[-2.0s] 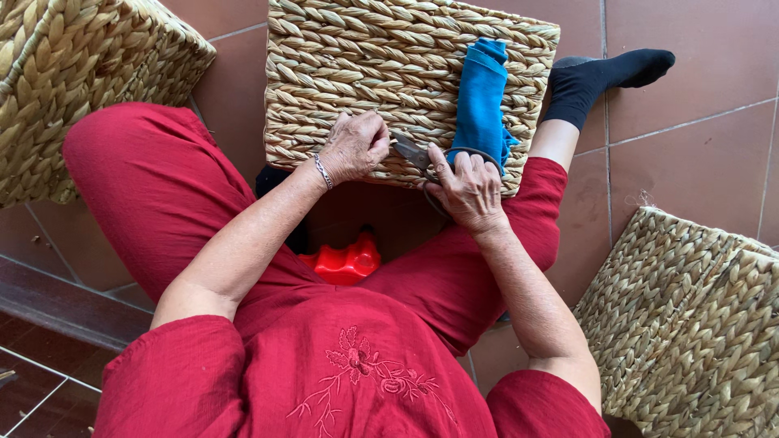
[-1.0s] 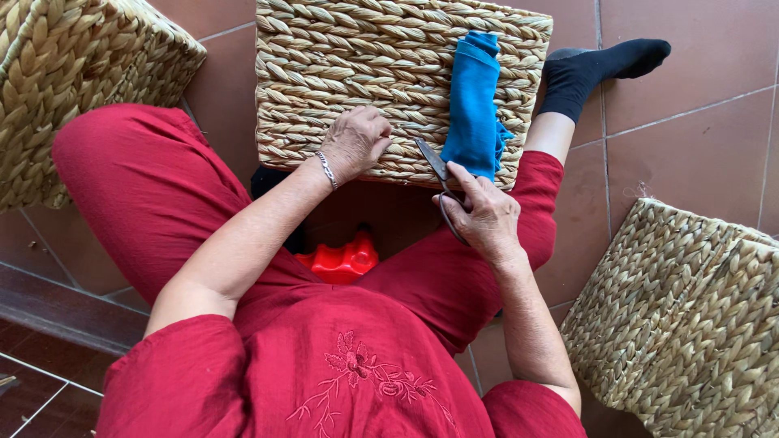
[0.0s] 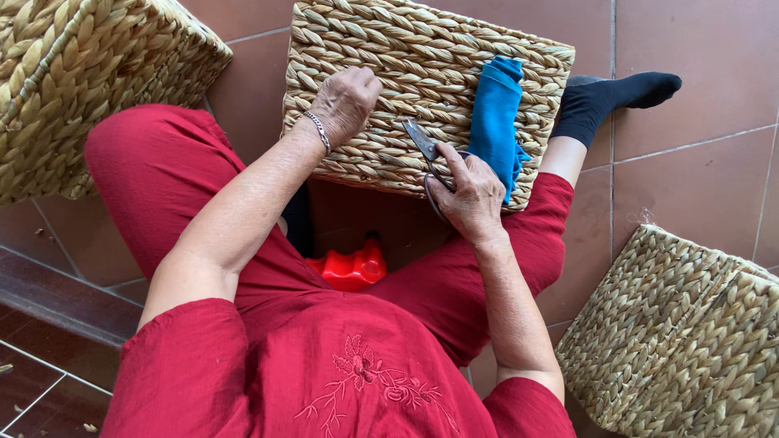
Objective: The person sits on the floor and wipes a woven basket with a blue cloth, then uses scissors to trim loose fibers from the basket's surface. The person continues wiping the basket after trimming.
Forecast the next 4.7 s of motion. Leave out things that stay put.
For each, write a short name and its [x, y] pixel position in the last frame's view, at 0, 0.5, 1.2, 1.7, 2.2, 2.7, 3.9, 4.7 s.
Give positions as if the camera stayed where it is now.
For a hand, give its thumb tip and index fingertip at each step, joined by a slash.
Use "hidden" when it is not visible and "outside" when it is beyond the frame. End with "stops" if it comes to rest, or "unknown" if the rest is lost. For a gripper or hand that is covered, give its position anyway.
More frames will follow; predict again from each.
blue cloth: [497, 125] [497, 125] [497, 125] [497, 125] [497, 125] [497, 125] [498, 144] [390, 139]
dark metal scissors: [432, 158] [403, 123] [426, 120] [406, 175] [430, 203] [431, 217] [490, 265] [547, 234]
left hand: [364, 93]/[368, 93] [364, 88]/[360, 86] [300, 43]/[300, 40] [324, 159]/[321, 153] [336, 163]/[335, 161] [366, 177]/[361, 173] [509, 169]/[500, 101] [381, 156]/[385, 120]
right hand: [425, 180]/[439, 144] [400, 150]/[402, 105] [413, 138]/[429, 99] [401, 195]/[410, 152] [419, 219]/[430, 185] [424, 237]/[433, 203] [482, 282]/[502, 253] [525, 247]/[564, 226]

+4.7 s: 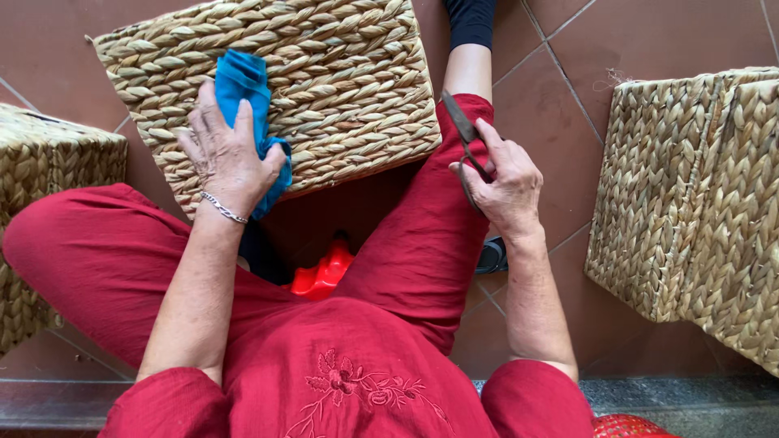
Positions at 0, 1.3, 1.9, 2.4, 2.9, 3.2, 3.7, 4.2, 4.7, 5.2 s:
blue cloth: [250, 128] [249, 116] [249, 116] [249, 116] [249, 116] [249, 116] [249, 116] [249, 116] [171, 103] [227, 106]
dark metal scissors: [470, 140] [438, 110] [432, 112] [470, 100] [458, 100] [455, 97] [456, 95] [518, 84] [519, 154] hidden
left hand: [273, 148]/[250, 111] [385, 87]/[389, 77] [394, 80]/[393, 75] outside [318, 18]/[318, 16] [329, 54]/[322, 54] [335, 50]/[331, 49] [268, 83]/[219, 36] [191, 120]/[175, 73] [173, 96]/[138, 75]
right hand: [457, 165]/[481, 122] [440, 141]/[441, 92] [432, 140]/[434, 95] [458, 126]/[474, 82] [449, 128]/[464, 83] [449, 125]/[463, 83] [448, 123]/[465, 81] [506, 98]/[526, 72] [500, 164]/[515, 158] [425, 82]/[431, 55]

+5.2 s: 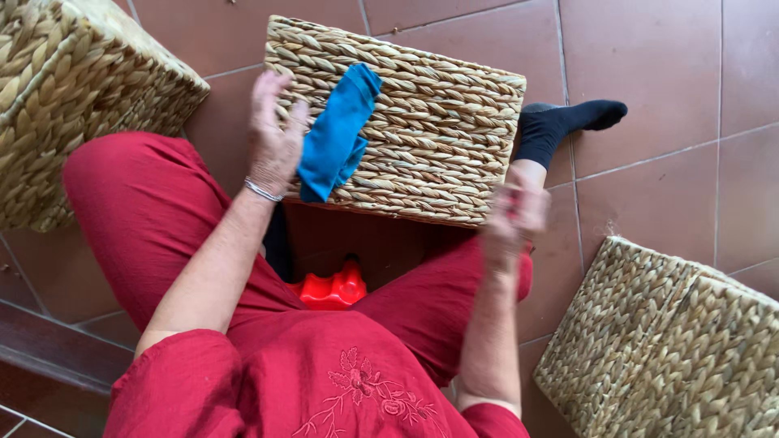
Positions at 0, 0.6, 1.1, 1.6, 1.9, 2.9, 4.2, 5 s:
blue cloth: [337, 134] [363, 98] [340, 94] [496, 184] [313, 175] [324, 159] stops
dark metal scissors: hidden hidden hidden hidden hidden [507, 278] [430, 182] [416, 167]
left hand: [302, 107]/[284, 79] [270, 99]/[279, 100] [247, 104]/[281, 107] [260, 107]/[271, 108] [250, 102]/[256, 101] [372, 140]/[377, 137] [372, 141]/[380, 136] [374, 139]/[385, 135]
right hand: [498, 193]/[511, 177] [371, 142]/[358, 113] [347, 139]/[340, 102] [468, 204]/[487, 174] [332, 219]/[315, 187] [504, 270]/[514, 271] [424, 210]/[438, 174] [405, 191]/[422, 154]

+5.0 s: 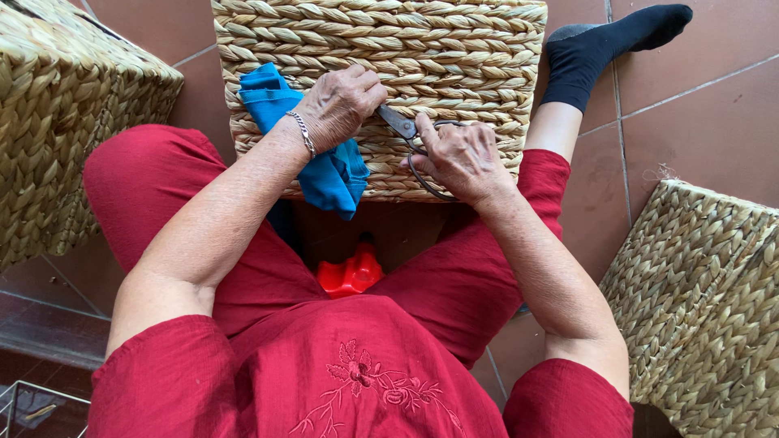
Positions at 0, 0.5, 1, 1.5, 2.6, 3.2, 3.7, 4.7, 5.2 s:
dark metal scissors: [415, 133] [462, 141] [439, 172] [419, 165] [467, 160] [422, 164] [395, 154] [377, 140] [476, 123]
left hand: [363, 105]/[374, 99] [347, 101]/[354, 94] [376, 147]/[374, 145] [366, 141]/[371, 136] [313, 133]/[318, 110] [355, 124]/[341, 123] [336, 125]/[334, 127] [335, 127]/[333, 125] [203, 50]/[204, 50]
right hand: [406, 162]/[420, 115] [447, 173]/[466, 127] [433, 203]/[447, 156] [414, 197]/[420, 147] [449, 184]/[475, 143] [415, 193]/[429, 148] [397, 182]/[396, 134] [379, 171]/[374, 119] [460, 142]/[474, 105]

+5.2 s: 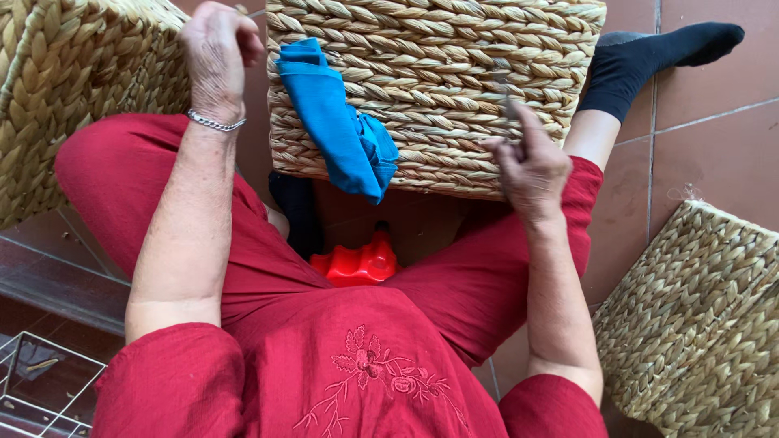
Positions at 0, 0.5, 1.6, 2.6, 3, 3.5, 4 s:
blue cloth: [335, 122] [411, 135] [349, 114] [316, 18] [559, 116] [302, 99] [347, 147]
dark metal scissors: [515, 125] [532, 116] [593, 148] [581, 138] [593, 146] [595, 141] [527, 126]
rectangular woven basket: [428, 89] [428, 89] [427, 97] [413, 83] [414, 85] [418, 87] [427, 86]
left hand: [247, 21]/[247, 20] [421, 170]/[420, 109] [342, 154]/[350, 104] [333, 36]/outside [525, 141]/[566, 112] [290, 130]/[311, 86] [427, 81]/[439, 72]
right hand: [496, 143]/[516, 107] [519, 133]/[552, 107] [593, 131]/[608, 125] [571, 132]/[578, 126] [586, 134]/[583, 128] [584, 134]/[602, 123] [503, 146]/[543, 111]

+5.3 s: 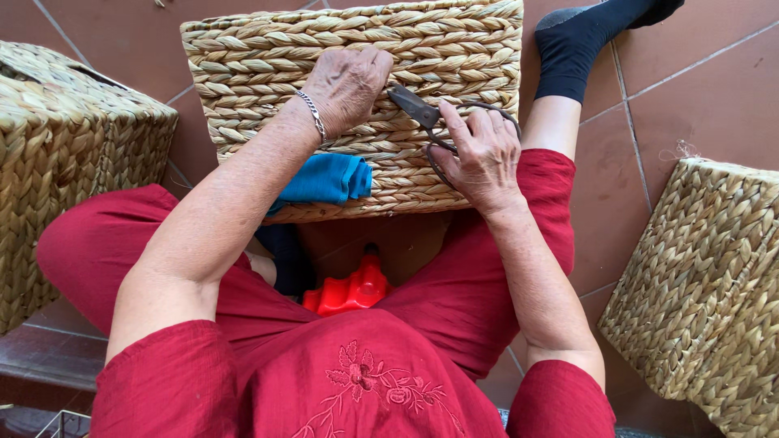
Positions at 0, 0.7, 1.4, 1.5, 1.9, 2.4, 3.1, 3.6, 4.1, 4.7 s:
blue cloth: [313, 180] [313, 180] [297, 186] [283, 161] [331, 95] [391, 125] [513, 63] [564, 68] [636, 126] [264, 160]
dark metal scissors: [435, 122] [436, 111] [640, 158] [613, 185] [580, 210] [573, 228] stops
rectangular woven basket: [359, 107] [359, 107] [359, 107] [359, 107] [359, 107] [359, 107] [353, 104] [342, 100] [387, 79] [392, 61]
left hand: [372, 87]/[378, 70] [352, 48]/[351, 41] [306, 209]/[309, 161] [282, 184]/[273, 140] [331, 135]/[307, 82] [313, 108]/[272, 70] [228, 58]/[218, 54] [172, 76]/[163, 54] [276, 168]/[241, 136] [276, 158]/[246, 126]
right hand: [434, 151]/[442, 102] [436, 137]/[447, 93] [630, 145]/[632, 147] [602, 173]/[604, 176] [569, 206]/[575, 206] [412, 164]/[453, 119] [514, 106]/[552, 53] [534, 112]/[588, 59] [600, 144]/[667, 109] [311, 195]/[281, 170]

